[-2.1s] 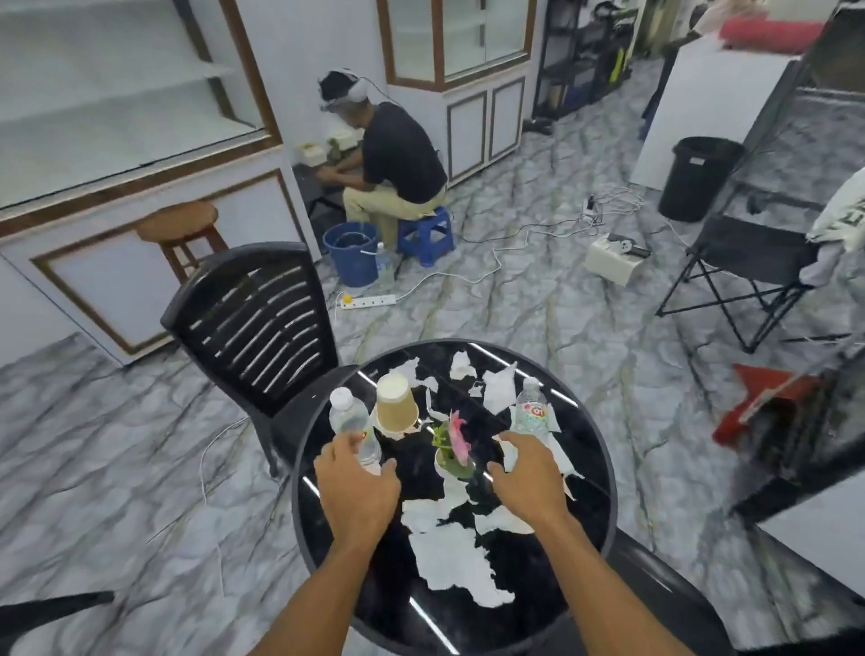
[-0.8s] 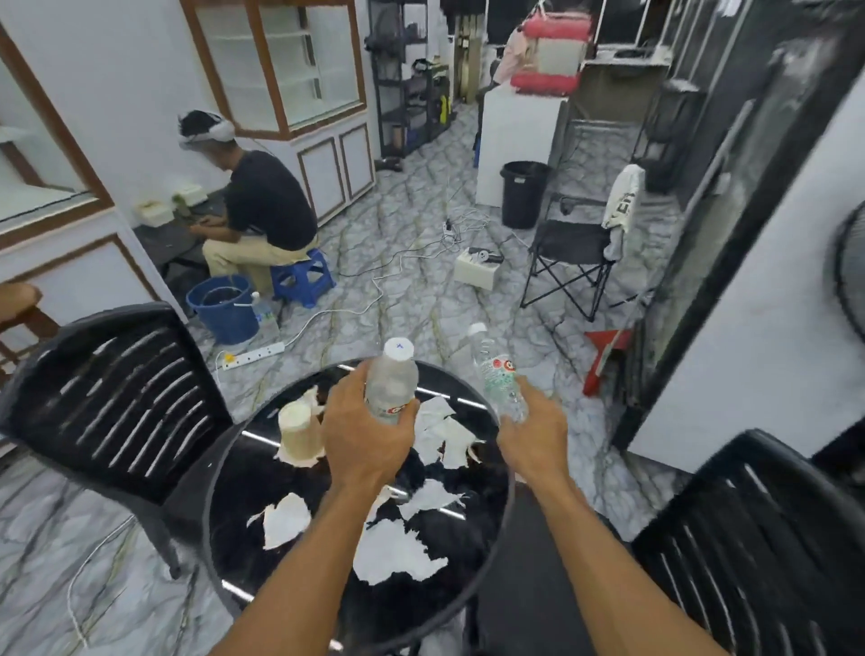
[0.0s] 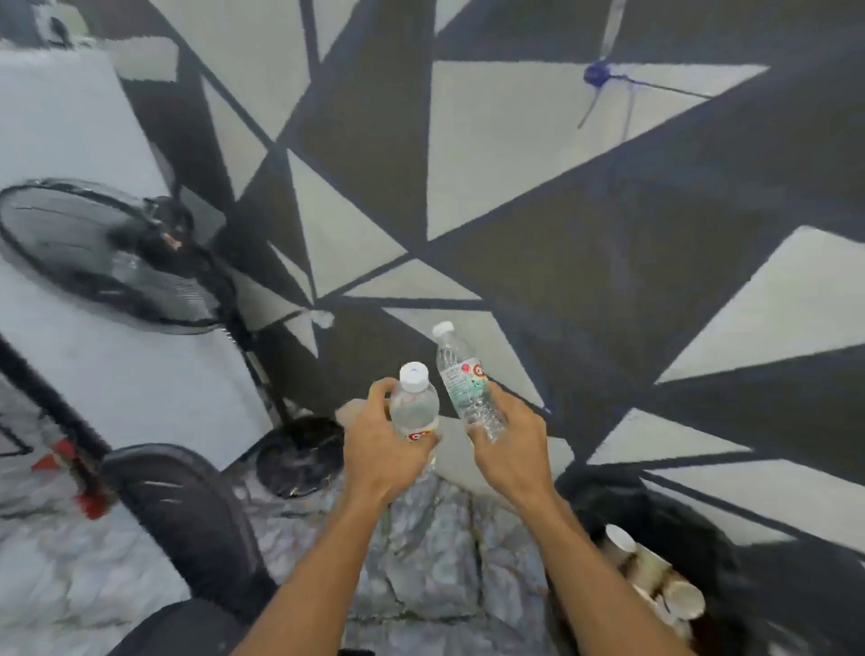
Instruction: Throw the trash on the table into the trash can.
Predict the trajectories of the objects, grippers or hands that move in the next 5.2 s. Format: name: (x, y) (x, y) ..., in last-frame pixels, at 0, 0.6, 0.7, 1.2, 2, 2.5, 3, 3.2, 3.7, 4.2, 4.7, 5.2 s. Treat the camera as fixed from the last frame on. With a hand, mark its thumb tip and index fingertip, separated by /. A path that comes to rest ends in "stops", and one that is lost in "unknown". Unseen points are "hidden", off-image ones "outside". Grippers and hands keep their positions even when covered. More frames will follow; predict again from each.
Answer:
clear water bottle with white cap: (414, 404) (634, 503) (634, 506) (620, 542) (618, 557) stops
clear bottle with green and red label: (468, 381) (764, 491) (767, 500) (741, 497) (675, 497) stops
tan paper cup: outside outside outside outside outside outside outside outside outside outside outside (352, 440)
left hand: (443, 437)/(407, 387) (700, 502)/(683, 456) (698, 498)/(684, 455) (688, 498)/(675, 463) (535, 468)/(524, 442) (129, 628)/(117, 597) outside unknown
right hand: (472, 427)/(479, 385) (751, 534)/(750, 517) (756, 543)/(754, 528) (731, 530)/(733, 525) (559, 457)/(548, 449) (151, 605)/(137, 598) outside unknown

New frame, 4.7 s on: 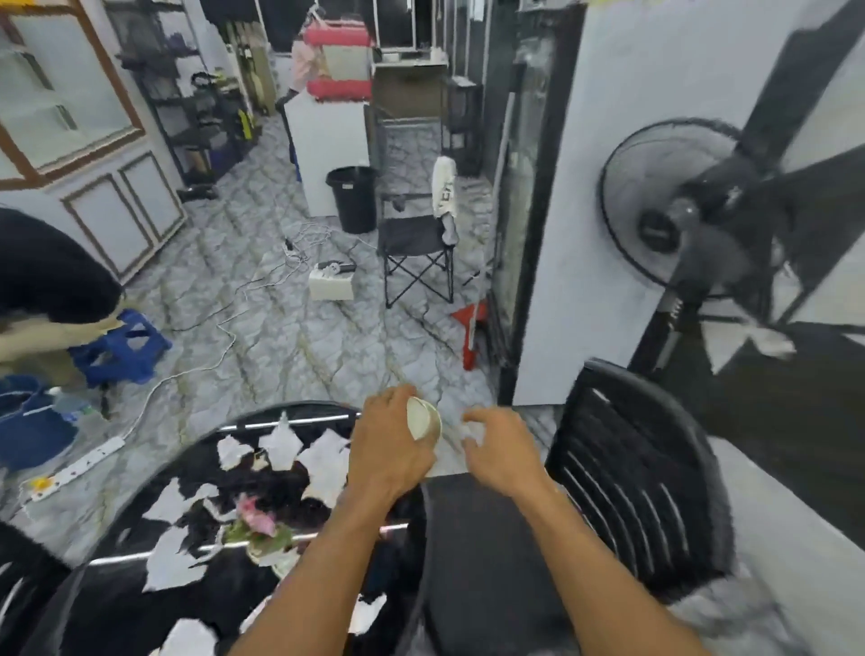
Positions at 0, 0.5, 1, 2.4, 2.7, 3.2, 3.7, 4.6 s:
tan paper cup: (420, 421) outside outside outside stops
bunch of torn white tissue: (330, 612) (330, 612) (330, 612) (330, 612) (330, 612) (330, 612) (330, 612) (300, 614)
bunch of torn white tissue: (365, 614) (365, 614) (365, 614) (365, 614) (365, 614) (365, 614) (365, 614) (355, 508)
left hand: (436, 427)/(418, 390) outside outside outside outside (773, 618)/(753, 565) (413, 637)/(399, 599) (291, 615)/(290, 601)
right hand: (466, 440)/(460, 419) outside outside outside outside (795, 631)/(771, 615) (435, 632)/(406, 612) (366, 498)/(353, 503)

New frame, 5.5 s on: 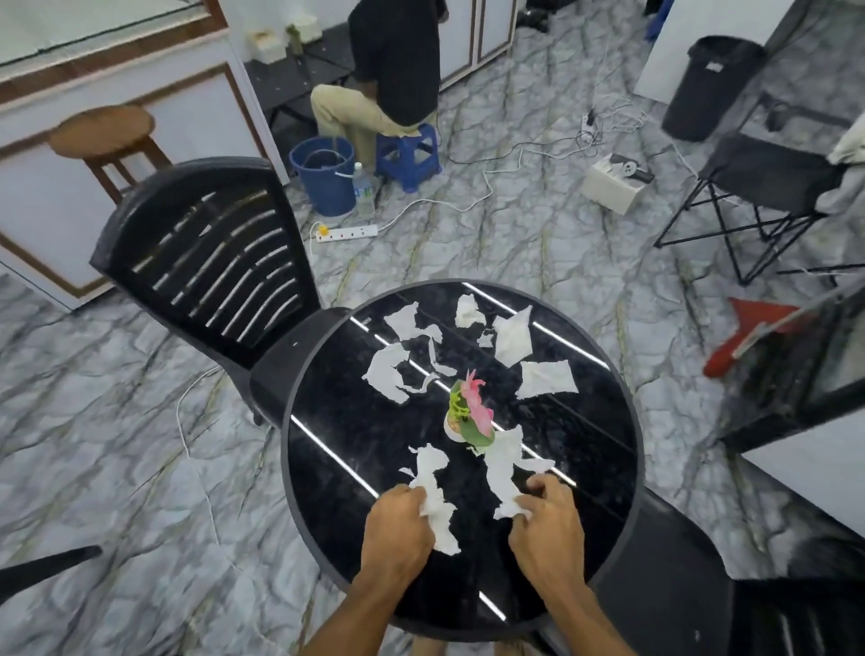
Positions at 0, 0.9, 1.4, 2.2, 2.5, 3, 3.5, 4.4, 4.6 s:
bunch of torn white tissue: (432, 500) (534, 561) outside hidden hidden hidden hidden hidden hidden
bunch of torn white tissue: (510, 473) (562, 555) outside hidden hidden hidden hidden hidden hidden
left hand: (411, 522)/(410, 527) (503, 569)/(508, 573) outside unknown
right hand: (524, 526)/(511, 512) (586, 585)/(564, 561) outside unknown

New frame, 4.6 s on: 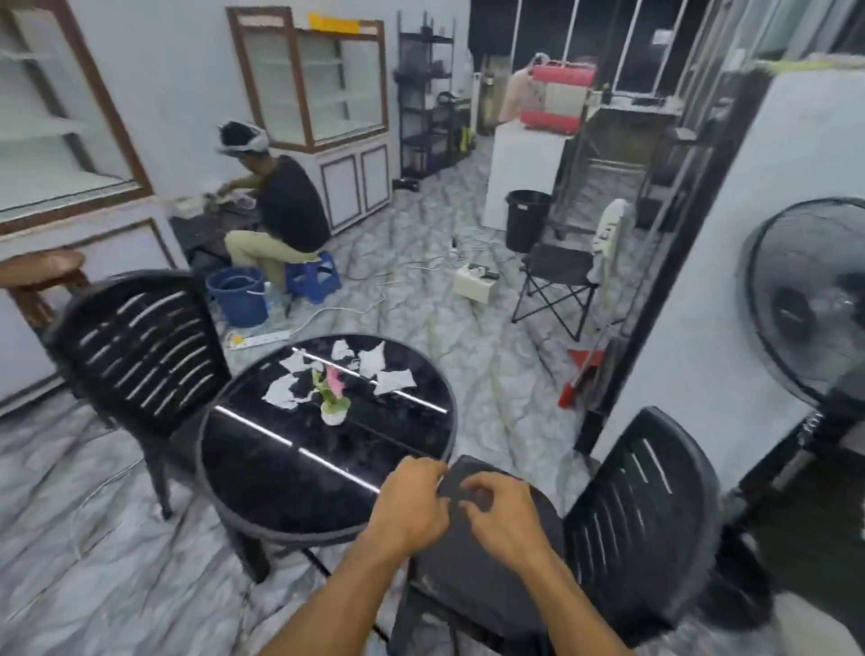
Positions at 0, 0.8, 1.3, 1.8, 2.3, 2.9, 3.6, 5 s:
bunch of white tissue scraps: (369, 360) (369, 360) (369, 360) (332, 364) (334, 373) (335, 361) (376, 340) outside
left hand: (441, 497)/(448, 492) (294, 344)/(297, 341) (309, 384)/(285, 359) (310, 379)/(326, 365) (312, 376)/(324, 374) (315, 357)/(323, 346) (357, 335)/(347, 334) outside
right hand: (463, 505)/(457, 490) (348, 355)/(343, 349) (348, 376)/(370, 350) (339, 367)/(336, 351) (344, 369)/(336, 365) (343, 357)/(344, 353) (392, 338)/(388, 335) unknown

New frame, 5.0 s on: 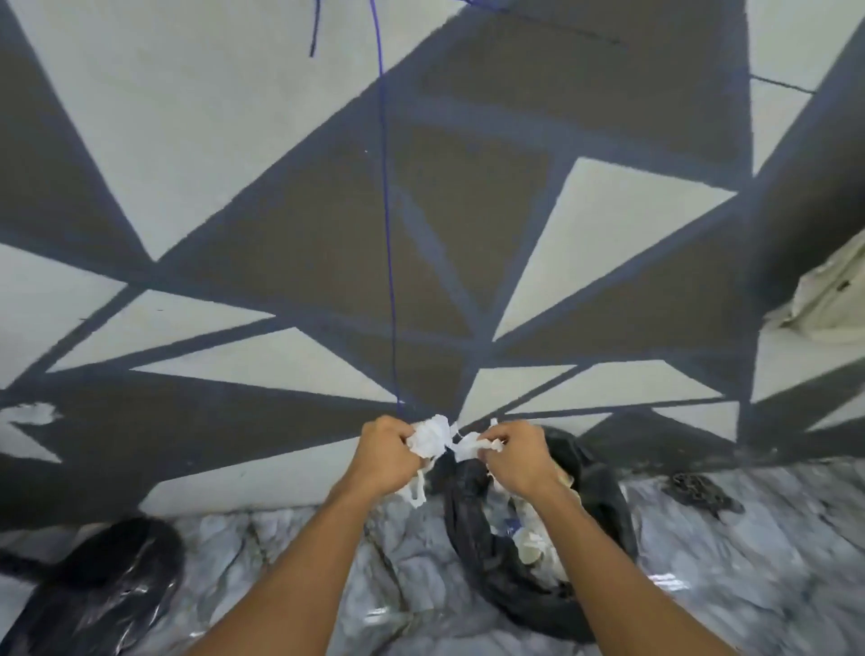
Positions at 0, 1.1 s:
bunch of white tissue scraps: (443, 441) (598, 498)
left hand: (424, 463)/(412, 464) (590, 507)/(581, 498)
right hand: (486, 456)/(474, 452) (609, 516)/(606, 505)

